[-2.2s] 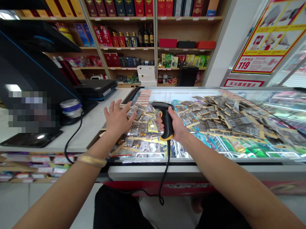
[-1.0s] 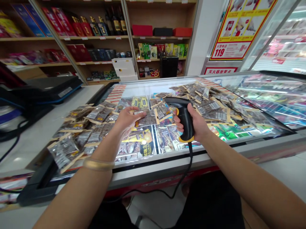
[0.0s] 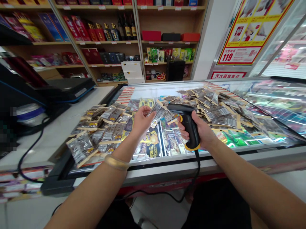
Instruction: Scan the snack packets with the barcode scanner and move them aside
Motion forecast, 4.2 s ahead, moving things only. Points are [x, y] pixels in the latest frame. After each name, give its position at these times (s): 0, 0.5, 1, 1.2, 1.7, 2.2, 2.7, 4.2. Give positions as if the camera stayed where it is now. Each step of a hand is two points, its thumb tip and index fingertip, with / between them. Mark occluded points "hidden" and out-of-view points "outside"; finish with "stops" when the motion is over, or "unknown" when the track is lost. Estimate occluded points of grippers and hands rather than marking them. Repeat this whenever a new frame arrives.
black and yellow barcode scanner: [188, 123] [140, 119] [136, 125] [138, 122] [191, 111] [196, 114] [194, 117] [141, 123]
clear snack packet with tan edges: [157, 112] [77, 107] [81, 122] hidden hidden hidden hidden hidden
clear snack packet with tan edges: [170, 117] [170, 117] [170, 117] [170, 117] [170, 117] [171, 111] [170, 108] [82, 115]
left hand: [155, 112]/[149, 111] [72, 107]/[68, 102] [80, 117]/[79, 118] [77, 114]/[76, 114] [159, 106]/[152, 104] [170, 117]/[157, 106] [165, 111]/[159, 110] [92, 114]/[90, 112]
right hand: [191, 110]/[179, 122] [139, 101]/[132, 115] [135, 108]/[128, 120] [138, 105]/[131, 117] [194, 97]/[184, 110] [200, 98]/[188, 111] [198, 103]/[185, 115] [139, 107]/[134, 121]

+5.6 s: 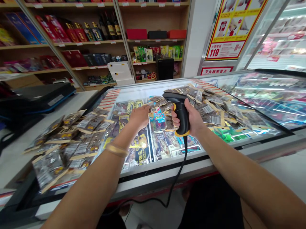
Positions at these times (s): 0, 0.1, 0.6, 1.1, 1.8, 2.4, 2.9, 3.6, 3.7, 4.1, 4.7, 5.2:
black and yellow barcode scanner: [181, 111] [180, 111] [180, 112] [180, 113] [179, 114] [170, 114] [107, 131] [155, 113] [169, 109] [185, 107] [185, 108] [183, 110]
clear snack packet with tan edges: [153, 108] [152, 109] [148, 120] [150, 121] [153, 105] [135, 94] hidden hidden hidden hidden hidden hidden
clear snack packet with tan edges: hidden hidden hidden hidden hidden hidden hidden hidden hidden [164, 105] [164, 108] [157, 112]
left hand: [145, 116]/[151, 110] [144, 116]/[149, 112] [143, 125]/[152, 116] [147, 119]/[143, 118] [149, 110]/[149, 106] [129, 98]/[131, 94] unknown
right hand: [185, 95]/[174, 109] [184, 95]/[173, 109] [183, 96]/[172, 110] [183, 96]/[171, 111] [183, 98]/[173, 112] [171, 97]/[161, 111] [105, 113]/[100, 128] [155, 96]/[147, 111] [170, 92]/[161, 107] [190, 93]/[179, 104] [189, 93]/[177, 106] [187, 95]/[175, 107]

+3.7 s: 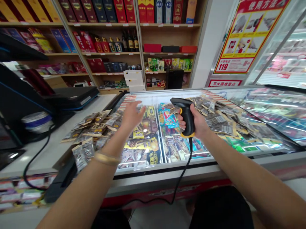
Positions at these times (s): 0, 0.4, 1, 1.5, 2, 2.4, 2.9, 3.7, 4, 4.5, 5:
black and yellow barcode scanner: [187, 114] [200, 114] [200, 115] [198, 117] [196, 120] [195, 123] [178, 117] [139, 127] [165, 121] [204, 119] [203, 121]
clear snack packet with tan edges: hidden [178, 112] [178, 114] [172, 117] [161, 118] [164, 120] [125, 102] [99, 117] hidden hidden hidden
clear snack packet with tan edges: hidden hidden hidden hidden [175, 117] hidden hidden hidden hidden [173, 117] [169, 112]
left hand: [144, 107]/[142, 103] [170, 119]/[172, 116] [166, 115]/[171, 111] [171, 118]/[164, 106] [163, 113]/[168, 111] [168, 114]/[170, 116] [138, 98]/[137, 100] [89, 113]/[84, 112] [99, 105]/[93, 102] [174, 116]/[167, 117] unknown
right hand: [189, 101]/[180, 112] [205, 103]/[195, 112] [204, 103]/[193, 113] [202, 104]/[192, 114] [199, 107]/[188, 118] [196, 110]/[186, 122] [180, 104]/[170, 116] [138, 112]/[131, 124] [165, 106]/[158, 118] [207, 105]/[196, 116] [205, 107]/[195, 119]

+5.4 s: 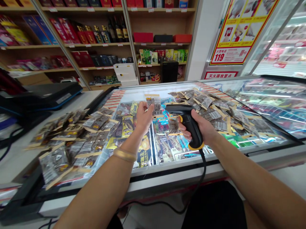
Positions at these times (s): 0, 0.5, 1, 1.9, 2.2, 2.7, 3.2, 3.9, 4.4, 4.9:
black and yellow barcode scanner: [189, 123] [188, 124] [157, 121] [134, 129] [162, 111] [177, 109] [175, 110] [168, 125] [166, 123] [134, 137]
clear snack packet with tan edges: [153, 105] [152, 106] [96, 99] [74, 114] [66, 120] stops
clear snack packet with tan edges: hidden hidden hidden hidden hidden [155, 102] [145, 103] [137, 112] hidden hidden
left hand: [152, 105]/[148, 109] [151, 103]/[146, 109] [93, 98]/[86, 93] [72, 114]/[67, 107] [117, 101]/[115, 95] [158, 103]/[150, 105] [147, 105]/[147, 105] [136, 114]/[136, 110] unknown
right hand: [190, 109]/[180, 122] [190, 111]/[180, 124] [156, 105]/[150, 119] [130, 111]/[127, 126] [162, 94]/[155, 108] [180, 94]/[170, 105] [176, 93]/[167, 106] [160, 110]/[159, 123] [163, 108]/[159, 122] [130, 120]/[126, 135]

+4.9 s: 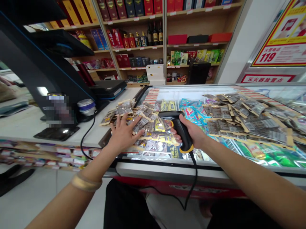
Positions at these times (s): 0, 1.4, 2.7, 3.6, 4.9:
black and yellow barcode scanner: [179, 128] [269, 144] [265, 151] [215, 126] [274, 136]
clear snack packet with tan edges: hidden [216, 124] [204, 116] [158, 106] hidden
left hand: [141, 129]/[138, 116] [203, 127]/[199, 113] [200, 109]/[198, 111] [153, 96]/[155, 98] [209, 110]/[207, 112]
right hand: [177, 113]/[172, 125] [284, 130]/[254, 136] [273, 137]/[246, 144] [221, 112]/[203, 124] [286, 120]/[258, 129]

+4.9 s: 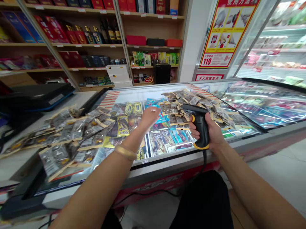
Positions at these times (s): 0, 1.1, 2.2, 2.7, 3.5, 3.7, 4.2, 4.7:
black and yellow barcode scanner: [200, 123] [199, 128] [135, 124] [136, 127] [206, 129] [205, 130] [203, 133] [202, 133]
clear snack packet with tan edges: [166, 108] [167, 103] [77, 116] hidden hidden hidden hidden hidden
clear snack packet with tan edges: hidden hidden hidden hidden [172, 118] [170, 118] [167, 111] [168, 110]
left hand: [161, 109]/[160, 111] [164, 113]/[162, 107] [83, 115]/[80, 108] [84, 117]/[81, 111] [173, 118]/[168, 118] [172, 121]/[168, 118] [162, 117]/[162, 110] [163, 117]/[162, 110]
right hand: [203, 111]/[192, 120] [203, 117]/[191, 125] [133, 109]/[128, 122] [135, 112]/[128, 125] [211, 118]/[198, 126] [212, 119]/[197, 127] [208, 121]/[193, 129] [205, 121]/[192, 130]

